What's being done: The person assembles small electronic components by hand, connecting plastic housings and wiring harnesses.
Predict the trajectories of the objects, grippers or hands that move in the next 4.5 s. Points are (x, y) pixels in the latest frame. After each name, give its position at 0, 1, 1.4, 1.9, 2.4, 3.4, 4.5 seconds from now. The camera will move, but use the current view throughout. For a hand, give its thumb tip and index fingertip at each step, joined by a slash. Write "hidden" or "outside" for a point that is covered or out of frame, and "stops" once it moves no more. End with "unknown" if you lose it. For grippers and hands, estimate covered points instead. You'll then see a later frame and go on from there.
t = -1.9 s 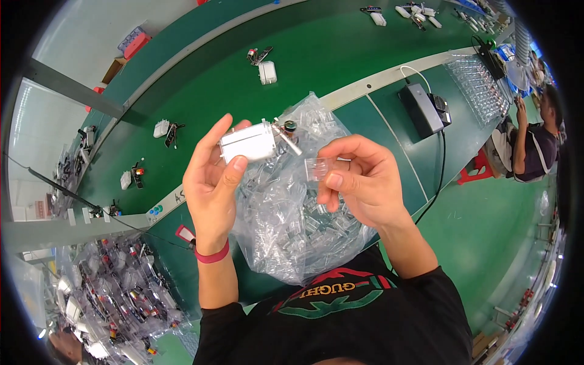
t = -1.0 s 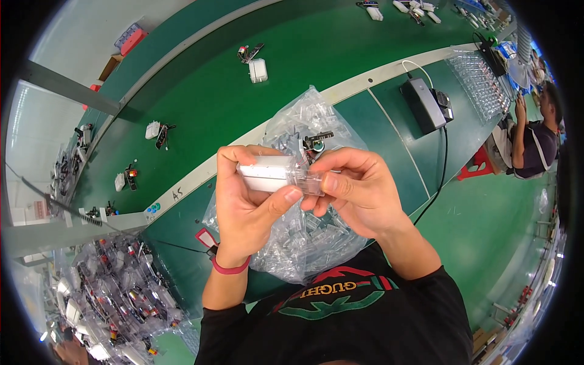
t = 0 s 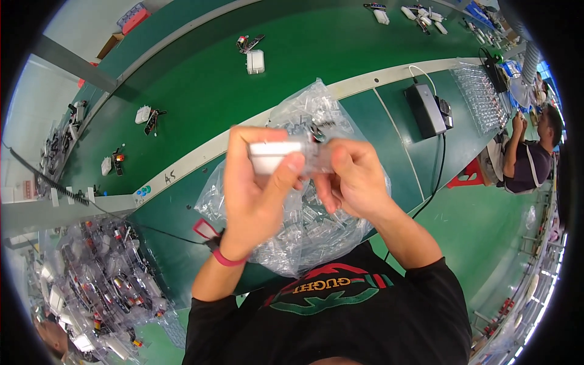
white housing with wired circuit board: (278, 157) (129, 124) stops
white housing with wired circuit board: (255, 62) (239, 66) (229, 73) (262, 147) (278, 160) (280, 171) (304, 184)
clear plastic cap: hidden (327, 204) (342, 180) (327, 146) (336, 158) (326, 179) (347, 186)
left hand: (299, 154)/(277, 134) (242, 69)/(222, 69) (227, 73)/(226, 65) (245, 144)/(256, 122) (271, 155)/(280, 134) (285, 175)/(288, 150) (316, 193)/(319, 169)
right hand: (340, 145)/(322, 177) (337, 220)/(327, 202) (350, 186)/(338, 167) (347, 146)/(326, 138) (355, 151)/(331, 147) (343, 174)/(321, 166) (370, 171)/(350, 191)

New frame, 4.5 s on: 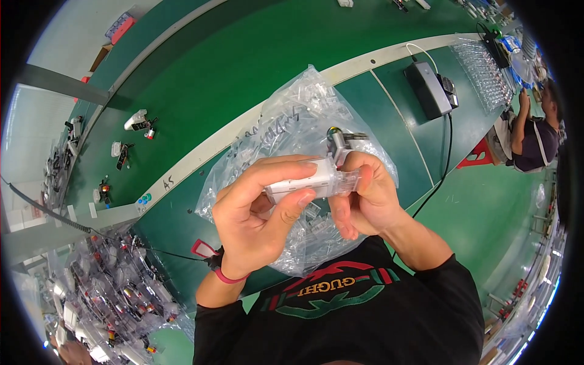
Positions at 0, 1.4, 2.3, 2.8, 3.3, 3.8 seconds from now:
white housing with wired circuit board: (299, 181) (159, 90) stops
white housing with wired circuit board: (345, 3) outside (259, 71) (261, 151) (273, 156) (277, 160)
clear plastic cap: hidden hidden (343, 152) (328, 148) (339, 151) (335, 161)
left hand: (309, 192)/(310, 165) (327, 5)/(301, 3) (219, 98)/(221, 69) (253, 167)/(245, 117) (271, 171)/(270, 121) (277, 176)/(274, 129)
right hand: (369, 162)/(349, 185) (326, 221)/(319, 210) (350, 175)/(344, 139) (354, 142)/(324, 131) (368, 134)/(341, 134) (361, 149)/(331, 147)

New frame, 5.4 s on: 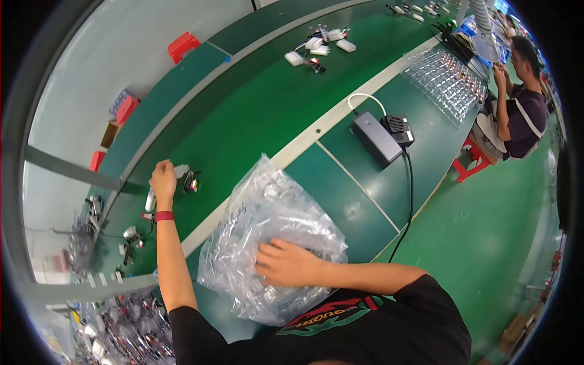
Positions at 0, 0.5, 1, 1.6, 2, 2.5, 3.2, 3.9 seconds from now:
white housing with wired circuit board: (179, 172) (165, 185) stops
white housing with wired circuit board: (294, 58) (294, 58) (266, 71) (194, 220) (176, 235) (188, 235) (204, 241) (209, 251)
clear plastic cap: hidden hidden hidden hidden (278, 270) (238, 247) (248, 226) (246, 237)
left hand: (169, 163)/(169, 161) (278, 72)/(277, 68) (268, 75)/(265, 72) (200, 216)/(201, 201) (181, 232)/(175, 219) (204, 242)/(180, 211) (211, 245)/(203, 219) (219, 253)/(215, 228)
right hand: (267, 282)/(264, 264) (271, 281)/(266, 270) (279, 280)/(273, 274) (287, 264)/(278, 256) (287, 268)/(274, 264) (254, 256)/(239, 239) (250, 238)/(245, 209) (247, 240)/(240, 222)

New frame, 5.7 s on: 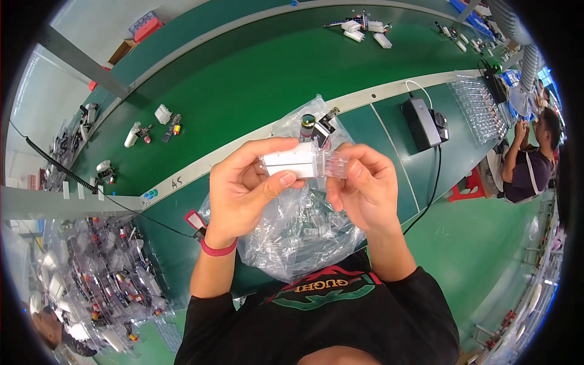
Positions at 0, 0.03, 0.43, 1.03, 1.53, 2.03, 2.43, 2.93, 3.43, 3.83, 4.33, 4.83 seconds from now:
white housing with wired circuit board: (290, 162) (289, 163) (289, 167) (294, 172) (295, 174) (302, 177) (230, 108) hidden hidden hidden (173, 107) (173, 107)
white housing with wired circuit board: (351, 26) (351, 26) (351, 26) (351, 26) (351, 26) (351, 26) (351, 26) (351, 26) (419, 30) (385, 46) (217, 119) (231, 123)
clear plastic cap: (335, 165) (333, 165) (335, 171) (339, 177) (340, 176) (340, 180) (262, 99) hidden hidden hidden hidden hidden
clear plastic cap: hidden hidden hidden hidden hidden hidden hidden hidden hidden hidden (318, 163) (313, 148)
left hand: (290, 175)/(291, 141) (289, 175)/(290, 141) (291, 177)/(291, 142) (294, 186)/(299, 149) (300, 186)/(303, 152) (307, 188)/(310, 156) (237, 102)/(242, 94) (253, 47)/(252, 41) (315, 29)/(313, 23) (237, 73)/(239, 60) (212, 135)/(211, 114) (226, 143)/(215, 110)
right hand: (354, 159)/(336, 153) (355, 162)/(337, 156) (351, 171)/(339, 165) (362, 167)/(339, 180) (368, 167)/(346, 212) (366, 166)/(335, 212) (305, 219)/(313, 229) (301, 204)/(304, 185) (292, 195)/(293, 175) (316, 207)/(306, 185) (319, 173)/(312, 155) (312, 164)/(303, 141)

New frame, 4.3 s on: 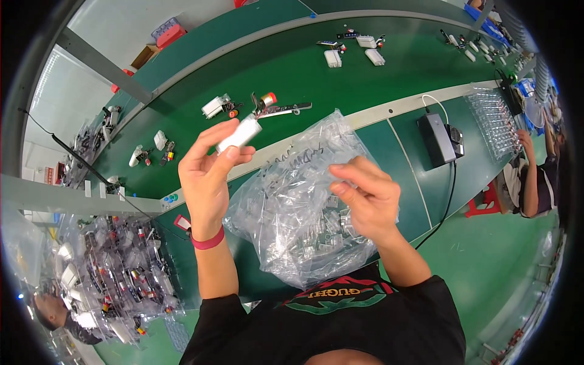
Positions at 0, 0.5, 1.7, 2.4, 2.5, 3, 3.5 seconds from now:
white housing with wired circuit board: (239, 136) (252, 140) (266, 175) (274, 178) (281, 175) (224, 112) hidden
clear plastic cap: (334, 178) (329, 164) (318, 172) (321, 178) (324, 181) (238, 112) hidden
left hand: (234, 146)/(234, 126) (248, 155)/(237, 122) (287, 185)/(280, 154) (293, 190)/(292, 164) (297, 185)/(296, 159) (222, 101)/(223, 108) (282, 66)/(271, 74)
right hand: (335, 187)/(328, 170) (327, 179)/(319, 156) (333, 164)/(316, 159) (338, 166)/(315, 197) (336, 166)/(315, 198) (332, 223)/(338, 201) (342, 223)/(336, 207)

